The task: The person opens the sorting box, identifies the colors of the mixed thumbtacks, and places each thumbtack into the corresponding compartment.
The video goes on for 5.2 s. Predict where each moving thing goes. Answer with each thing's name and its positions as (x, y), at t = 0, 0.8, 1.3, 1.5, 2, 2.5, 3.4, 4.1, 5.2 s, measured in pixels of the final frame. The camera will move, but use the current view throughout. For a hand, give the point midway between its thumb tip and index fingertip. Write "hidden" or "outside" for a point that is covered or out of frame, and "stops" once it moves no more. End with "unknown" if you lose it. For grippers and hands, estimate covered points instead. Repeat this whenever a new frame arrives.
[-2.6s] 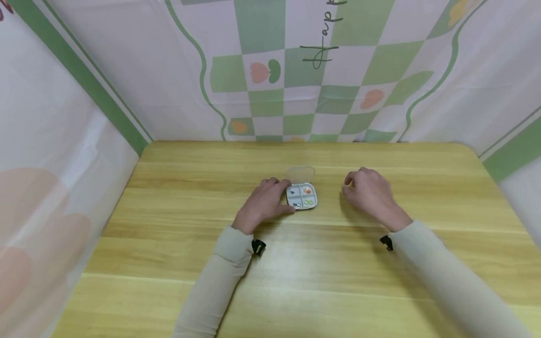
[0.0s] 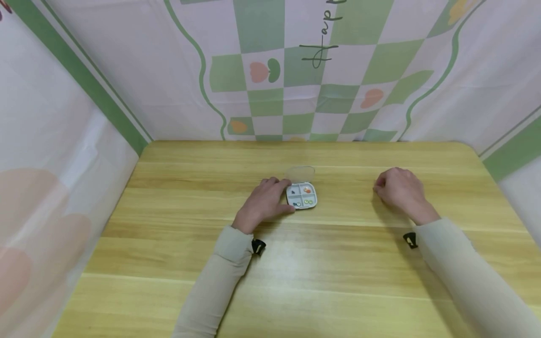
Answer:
small thumbtack: (375, 189) (363, 182) (348, 182) (342, 182) (327, 184) (313, 185) (296, 190) hidden (294, 192)
right hand: (386, 188) (373, 184) (360, 184) (355, 184) (341, 186) (326, 189) (309, 190) (308, 190) (327, 172)

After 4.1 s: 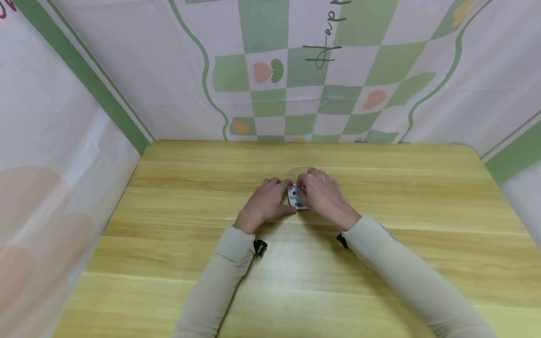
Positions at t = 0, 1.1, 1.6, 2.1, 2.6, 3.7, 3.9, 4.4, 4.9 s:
right hand: (310, 190) (329, 173) (319, 167) (317, 183) (315, 194) (318, 197) stops

